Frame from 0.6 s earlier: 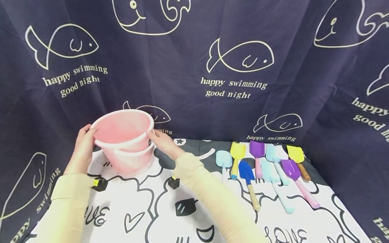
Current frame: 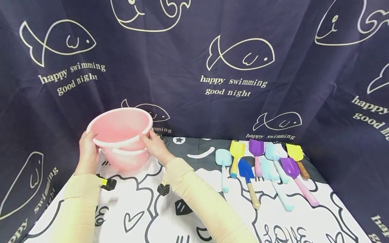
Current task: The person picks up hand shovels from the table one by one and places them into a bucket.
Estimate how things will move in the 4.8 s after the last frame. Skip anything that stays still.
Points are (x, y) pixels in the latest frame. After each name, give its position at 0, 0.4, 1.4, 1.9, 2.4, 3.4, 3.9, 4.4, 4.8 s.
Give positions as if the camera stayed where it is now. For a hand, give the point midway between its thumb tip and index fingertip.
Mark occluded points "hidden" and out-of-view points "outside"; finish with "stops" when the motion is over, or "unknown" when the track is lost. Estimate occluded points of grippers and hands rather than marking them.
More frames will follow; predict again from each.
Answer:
pink plastic bucket: (123, 140) (123, 140) (142, 140) (155, 146) (170, 151) (182, 153) (181, 156) stops
left hand: (99, 130) (98, 128) (117, 126) (130, 133) (144, 140) (158, 147) (157, 150) (156, 131) (167, 139)
right hand: (146, 130) (146, 132) (166, 134) (182, 140) (198, 146) (213, 152) (212, 155) (217, 159) (228, 166)

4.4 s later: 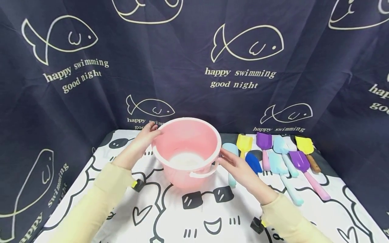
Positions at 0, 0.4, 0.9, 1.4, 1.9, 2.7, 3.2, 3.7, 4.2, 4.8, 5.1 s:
light blue hand shovel: (230, 163) (230, 163) (230, 163) (231, 163) (233, 162) (239, 154) (241, 142) (243, 126) (228, 125) (209, 132) (197, 138)
left hand: (160, 127) (171, 134) (168, 135) stops
right hand: (223, 154) (234, 161) (235, 174) (231, 177) (236, 175) (250, 164) (255, 153) (260, 137) (249, 133) (230, 138) (215, 140)

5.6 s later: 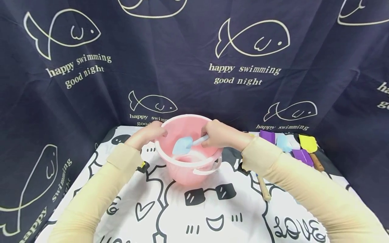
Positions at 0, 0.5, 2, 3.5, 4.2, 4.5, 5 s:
light blue hand shovel: (192, 143) (189, 150) (191, 160) (196, 159) stops
right hand: (208, 143) (201, 148) (203, 162) (214, 134) (240, 126) (248, 129) (254, 140)

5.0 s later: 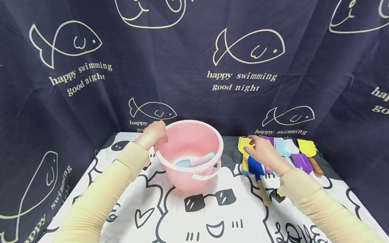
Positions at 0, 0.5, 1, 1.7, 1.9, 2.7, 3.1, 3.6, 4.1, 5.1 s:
yellow shovel with blue-tipped handle: (245, 155) (245, 155) (246, 154) (247, 156) (248, 156) (249, 155) (249, 155) (252, 152) (255, 149) (255, 129)
right hand: (251, 143) (251, 155) (249, 162) (247, 164) (247, 164) (252, 161) (254, 159) (256, 155) (259, 152) (264, 133)

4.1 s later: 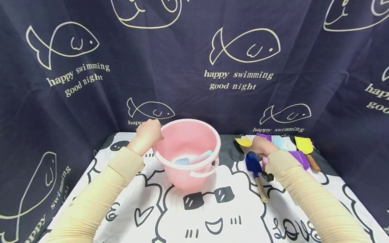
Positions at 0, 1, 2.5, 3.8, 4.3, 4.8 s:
yellow shovel with blue-tipped handle: (251, 146) (250, 125) (219, 125) (195, 152) (193, 157) (192, 160)
right hand: (257, 150) (261, 131) (236, 126) (207, 151) (203, 155) (201, 157)

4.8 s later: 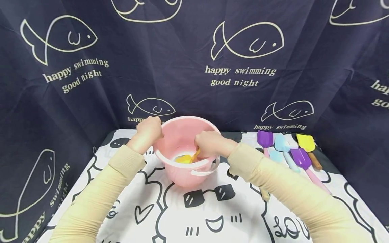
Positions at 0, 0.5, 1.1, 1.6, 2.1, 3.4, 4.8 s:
right hand: (202, 156) (202, 158) (201, 159) (203, 156) (204, 152) (233, 141) (264, 172)

